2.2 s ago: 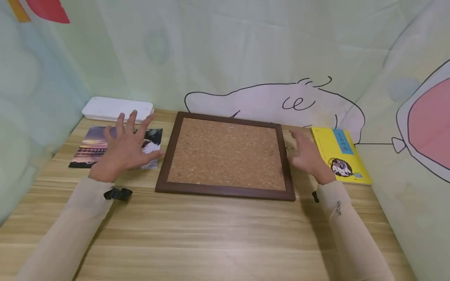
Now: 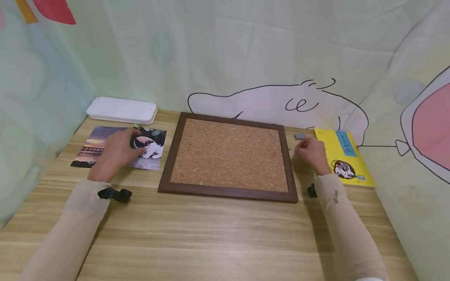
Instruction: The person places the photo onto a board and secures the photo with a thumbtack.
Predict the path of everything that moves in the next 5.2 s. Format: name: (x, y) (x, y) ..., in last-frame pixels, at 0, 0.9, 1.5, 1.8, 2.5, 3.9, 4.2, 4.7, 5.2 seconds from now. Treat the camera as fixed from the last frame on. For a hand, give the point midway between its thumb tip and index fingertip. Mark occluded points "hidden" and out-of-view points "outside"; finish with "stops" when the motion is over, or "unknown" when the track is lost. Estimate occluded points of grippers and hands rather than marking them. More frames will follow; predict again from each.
cat photo: (148, 148) (151, 136) (176, 129) (187, 132) (203, 141) (204, 148) stops
small thumbtack: (296, 148) (292, 142) (276, 138) (265, 139) (249, 136) (215, 128) (211, 130) (208, 131) (208, 133)
left hand: (135, 141) (136, 127) (158, 121) (169, 123) (185, 130) (187, 141) stops
right hand: (287, 148) (283, 141) (268, 137) (257, 137) (241, 134) (208, 126) (203, 130) (200, 132) (200, 135)

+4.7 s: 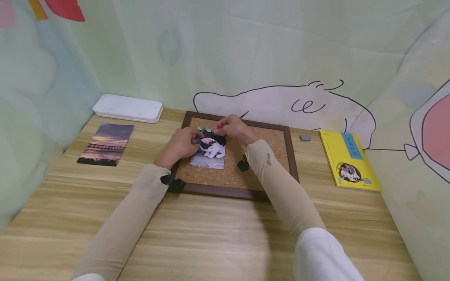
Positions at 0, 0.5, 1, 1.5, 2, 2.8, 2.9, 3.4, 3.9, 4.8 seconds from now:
left hand: (192, 141) (192, 141) (192, 141) (192, 141) (193, 141) (192, 141) (192, 141) (191, 140) (187, 134) (161, 123)
right hand: (205, 132) (205, 135) (206, 134) (206, 134) (206, 134) (207, 133) (207, 134) (207, 134) (221, 134) (263, 140)

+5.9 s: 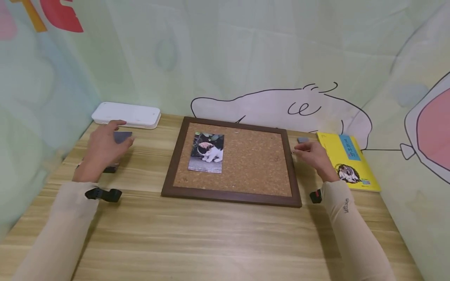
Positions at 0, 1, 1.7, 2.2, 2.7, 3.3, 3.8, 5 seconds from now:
sunset bridge photo: (118, 145) (112, 151) (112, 151) (113, 151) (115, 153) (123, 145) (160, 139) (223, 144)
left hand: (123, 130) (100, 137) (97, 145) (97, 144) (97, 145) (110, 137) (144, 131) (204, 136)

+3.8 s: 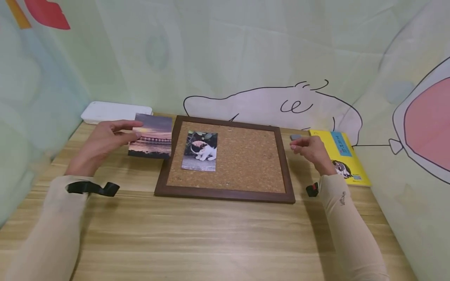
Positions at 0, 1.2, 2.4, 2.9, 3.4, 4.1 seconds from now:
sunset bridge photo: (150, 136) (215, 140) (250, 148) (257, 151) (261, 153) (263, 154)
small thumbtack: (290, 145) (289, 142) (287, 142) (287, 141) (283, 140) (271, 141)
left hand: (136, 130) (197, 134) (231, 142) (239, 145) (244, 147) (245, 149)
right hand: (281, 146) (280, 142) (279, 141) (279, 140) (274, 139) (262, 140)

